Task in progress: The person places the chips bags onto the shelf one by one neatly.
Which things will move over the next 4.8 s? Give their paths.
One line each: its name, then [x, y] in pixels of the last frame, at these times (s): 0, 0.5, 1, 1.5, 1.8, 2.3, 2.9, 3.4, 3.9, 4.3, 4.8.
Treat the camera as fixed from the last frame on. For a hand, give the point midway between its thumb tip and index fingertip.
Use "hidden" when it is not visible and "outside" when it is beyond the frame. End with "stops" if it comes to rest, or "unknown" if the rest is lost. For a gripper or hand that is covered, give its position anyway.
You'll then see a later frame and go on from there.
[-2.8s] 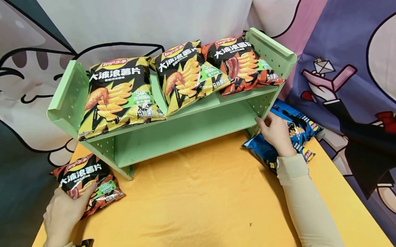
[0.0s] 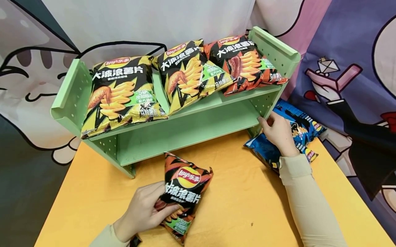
red and black chips bag: [183, 196] [191, 191] [190, 192] [189, 193] [192, 198] [186, 184] [159, 142] [156, 137] stops
left hand: [177, 200] [182, 188] [180, 184] [179, 181] [187, 191] [179, 174] [143, 144] [138, 135] [134, 133] [134, 135] [133, 137]

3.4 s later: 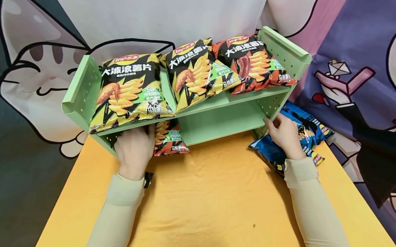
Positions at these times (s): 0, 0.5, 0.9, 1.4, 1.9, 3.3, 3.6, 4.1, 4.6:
blue and black chips bag: [277, 152] [277, 152] [277, 152] [277, 152] [277, 152] [277, 152] [277, 152] [285, 156] [281, 161]
left hand: [144, 131] [140, 130] [140, 132] [140, 133] [130, 140] [118, 156] [120, 151] [119, 149] [120, 147]
right hand: [267, 119] [267, 120] [267, 120] [267, 119] [267, 120] [267, 120] [278, 128] [301, 152] [298, 167]

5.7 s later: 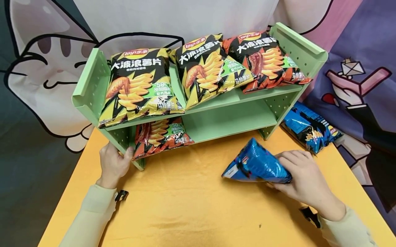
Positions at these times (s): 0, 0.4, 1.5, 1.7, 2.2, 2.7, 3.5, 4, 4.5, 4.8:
blue and black chips bag: [257, 166] [233, 165] [209, 179] [211, 181] [211, 183] [212, 183] [221, 185] [230, 179] stops
right hand: [270, 173] [241, 162] [217, 177] [223, 184] [237, 183] [235, 170] [233, 165] [237, 152] [234, 152] [238, 163]

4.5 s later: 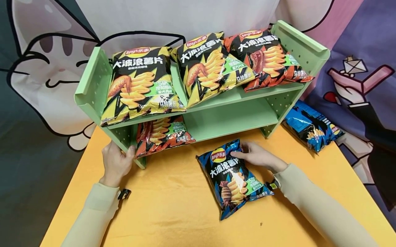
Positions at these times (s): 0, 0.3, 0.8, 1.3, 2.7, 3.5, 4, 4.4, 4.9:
blue and black chips bag: [231, 178] [232, 179] [229, 179] [229, 180] [245, 160] [226, 123] [216, 122] [210, 122] [210, 122]
right hand: [235, 151] [239, 162] [236, 173] [236, 172] [249, 157] [227, 100] [223, 89] [220, 91] [217, 96]

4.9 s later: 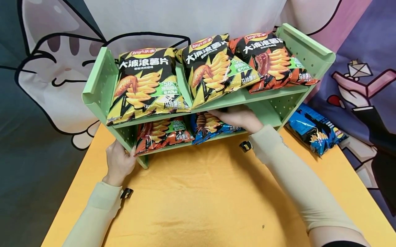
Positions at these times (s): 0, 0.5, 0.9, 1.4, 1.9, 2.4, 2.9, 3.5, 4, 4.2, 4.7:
blue and black chips bag: [316, 129] [316, 129] [316, 129] [316, 129] [315, 126] [316, 125] [316, 122] [323, 128] [329, 135] [329, 141] [298, 163]
right hand: [221, 98] [222, 101] [243, 117] [287, 129] [301, 125] [305, 124] [316, 124] [329, 123] [335, 145] [333, 148] [306, 166]

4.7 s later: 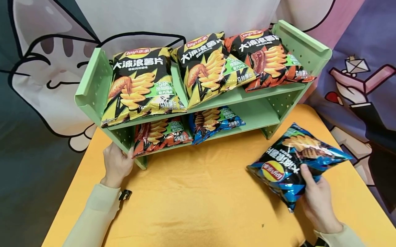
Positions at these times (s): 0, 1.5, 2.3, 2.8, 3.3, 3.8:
blue and black chips bag: [296, 161] [232, 172] [230, 174] [230, 176] [240, 172] [266, 174]
right hand: [304, 164] [262, 155] [224, 162] [230, 172] [242, 171] [268, 173]

